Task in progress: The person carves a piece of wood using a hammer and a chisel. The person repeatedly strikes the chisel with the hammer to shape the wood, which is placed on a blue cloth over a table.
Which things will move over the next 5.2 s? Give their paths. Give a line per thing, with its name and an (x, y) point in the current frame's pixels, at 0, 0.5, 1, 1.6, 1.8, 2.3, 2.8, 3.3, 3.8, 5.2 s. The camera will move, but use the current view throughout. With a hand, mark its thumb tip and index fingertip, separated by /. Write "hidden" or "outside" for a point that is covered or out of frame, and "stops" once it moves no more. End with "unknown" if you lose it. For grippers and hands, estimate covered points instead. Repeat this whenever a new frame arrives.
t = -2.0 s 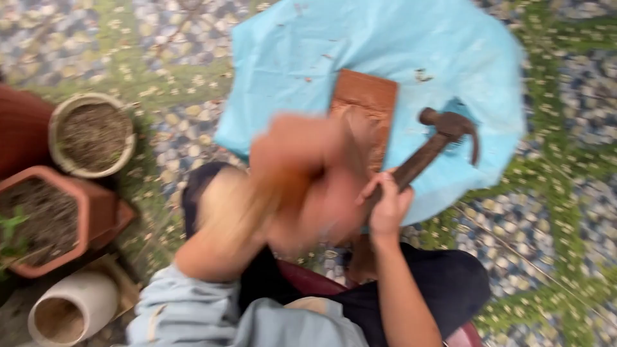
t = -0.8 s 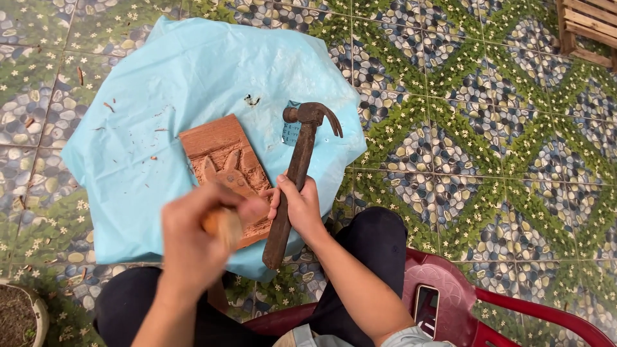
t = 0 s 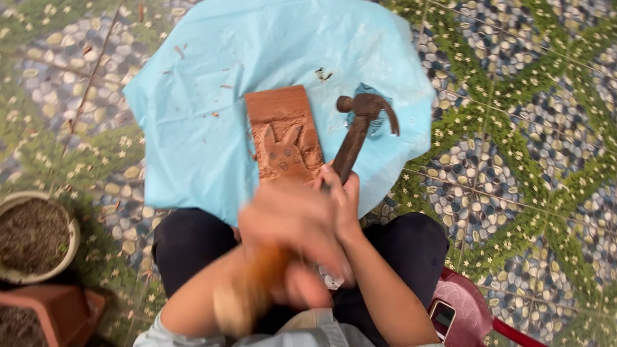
claw hammer with dark wooden handle: (351, 147) (351, 162) (348, 163) (360, 161) (414, 173) (423, 238) (384, 216) (490, 307) (379, 201) (397, 197)
chisel with light wooden handle: (270, 262) (228, 123) (264, 129) (315, 145) (312, 146) (315, 140) (309, 138) (318, 133) (309, 130) (321, 120)
left hand: (340, 288)/(350, 278) (243, 95)/(253, 124) (295, 108)/(276, 135) (352, 136)/(321, 153) (345, 130)/(325, 151) (341, 124)/(327, 147) (336, 121)/(323, 144) (339, 131)/(333, 142) (334, 134)/(327, 142) (344, 123)/(339, 132)
right hand: (331, 167)/(323, 180) (328, 172)/(323, 186) (326, 174)/(322, 188) (335, 172)/(327, 203) (373, 184)/(364, 199) (387, 254)/(384, 274) (352, 230)/(362, 246) (407, 283)/(414, 301) (358, 226)/(372, 235) (362, 218)/(373, 230)

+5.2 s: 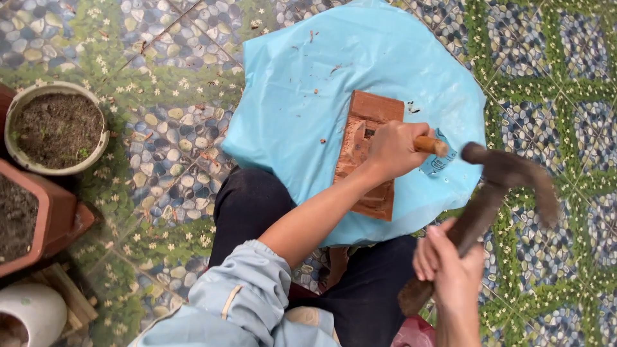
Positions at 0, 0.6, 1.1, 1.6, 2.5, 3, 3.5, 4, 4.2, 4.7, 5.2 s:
claw hammer with dark wooden handle: (469, 224) (483, 230) (550, 263) (456, 218) (515, 242) (474, 225) (549, 276) (459, 227) (447, 227) (457, 231) (513, 266)
left hand: (421, 151)/(416, 157) (419, 140)/(401, 151) (425, 140)/(403, 151) (424, 141)/(402, 153) (422, 136)/(400, 150) (421, 143)/(403, 151) (423, 140)/(405, 153) (425, 137)/(399, 152) (424, 135)/(400, 152) (419, 135)/(396, 149) (415, 132)/(394, 151)
right hand: (430, 231)/(435, 245) (458, 241)/(458, 269) (465, 236)/(467, 265) (440, 226)/(445, 249) (476, 236)/(470, 257) (424, 227)/(427, 243) (497, 238)/(490, 257) (421, 222)/(420, 241) (421, 223)/(424, 247) (423, 227)/(426, 248) (464, 244)/(456, 263)

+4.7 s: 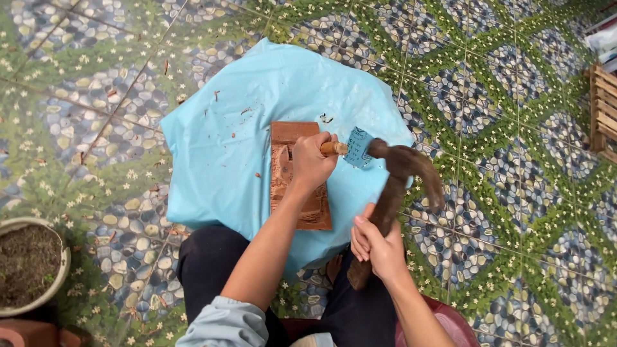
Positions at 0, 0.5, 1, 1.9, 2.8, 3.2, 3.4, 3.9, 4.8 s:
claw hammer with dark wooden handle: (387, 207) (431, 219) (369, 202) (385, 205) (357, 193) (350, 194) stops
chisel with light wooden handle: (317, 149) (315, 151) (313, 148) (315, 148) (314, 152) (315, 152) (314, 151) (314, 157) (302, 149)
left hand: (334, 138)/(319, 157) (328, 137)/(318, 159) (331, 137)/(321, 158) (337, 138)/(319, 158) (332, 135)/(321, 158) (333, 136)/(320, 160) (334, 135)/(320, 160) (330, 147)/(324, 161) (314, 130)/(304, 156)
right hand: (358, 216)/(369, 233) (388, 216)/(390, 236) (351, 217)/(359, 234) (357, 213)/(369, 234) (339, 188)/(346, 208) (329, 195)/(339, 208) (330, 195)/(339, 211) (327, 198)/(326, 203) (333, 197)/(331, 207)

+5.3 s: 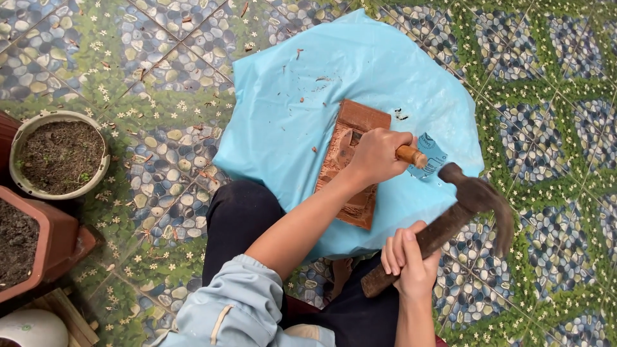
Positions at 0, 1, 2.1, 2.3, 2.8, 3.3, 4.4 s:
claw hammer with dark wooden handle: (440, 229) (540, 285) (470, 283) (460, 236) (435, 215) (447, 232) (412, 196)
right hand: (411, 233)/(404, 244) (489, 256)/(489, 280) (593, 212)/(597, 204) (402, 233)/(406, 250) (398, 218)/(402, 241) (407, 222)/(405, 241) (391, 191)/(386, 204)

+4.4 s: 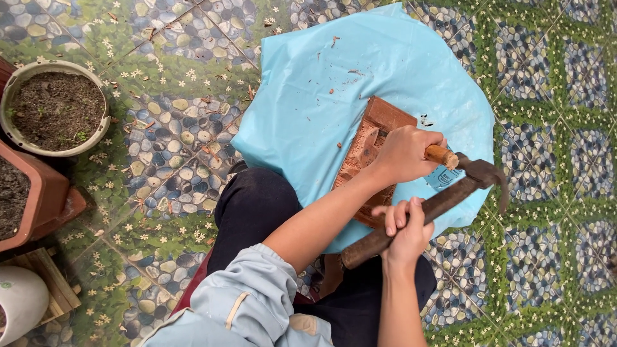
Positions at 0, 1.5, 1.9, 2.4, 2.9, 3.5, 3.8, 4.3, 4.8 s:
claw hammer with dark wooden handle: (434, 207) (418, 199) (479, 202) (510, 246) (477, 192) (466, 212) (472, 217) (517, 277) (437, 206)
chisel with light wooden handle: (417, 148) (383, 103) (394, 122) (396, 117) (399, 126) (373, 129) (364, 104) (390, 121) (391, 126)
left hand: (444, 149)/(428, 158) (422, 98)/(380, 106) (425, 124)/(392, 130) (425, 122)/(389, 112) (429, 130)/(393, 115) (409, 118)/(373, 118) (393, 91)/(360, 102) (425, 119)/(387, 115) (422, 123)/(385, 124)
right hand: (413, 199)/(405, 211) (398, 193)/(389, 217) (439, 198)/(427, 215) (434, 219)/(433, 241) (414, 199)/(421, 213) (422, 211)/(423, 230) (429, 219)/(429, 239) (462, 245)/(460, 268) (414, 222)/(418, 244)

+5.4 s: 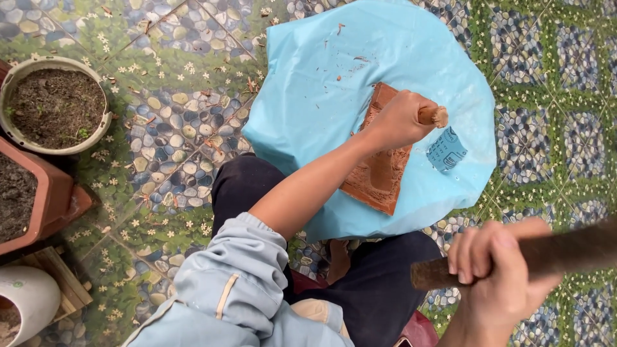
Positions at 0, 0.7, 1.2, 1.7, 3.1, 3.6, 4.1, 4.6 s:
claw hammer with dark wooden handle: (550, 254) (478, 202) (494, 212) (529, 258) (495, 231) (472, 237) (468, 255) (465, 247)
chisel with light wooden handle: (415, 118) (368, 88) (386, 109) (404, 122) (364, 109) (375, 112) (366, 113) (382, 124)
left hand: (453, 112)/(412, 114) (390, 63)/(365, 92) (418, 94)/(390, 117) (433, 117)/(399, 117) (406, 97)/(409, 114) (404, 90)/(371, 107) (399, 93)/(367, 111) (411, 102)/(377, 117)
right hand: (467, 217)/(469, 234) (434, 201)/(433, 214) (449, 207)/(445, 228) (480, 249)/(471, 266) (453, 228)/(450, 251) (435, 237)/(435, 262) (428, 254)/(425, 273) (423, 243)/(420, 259)

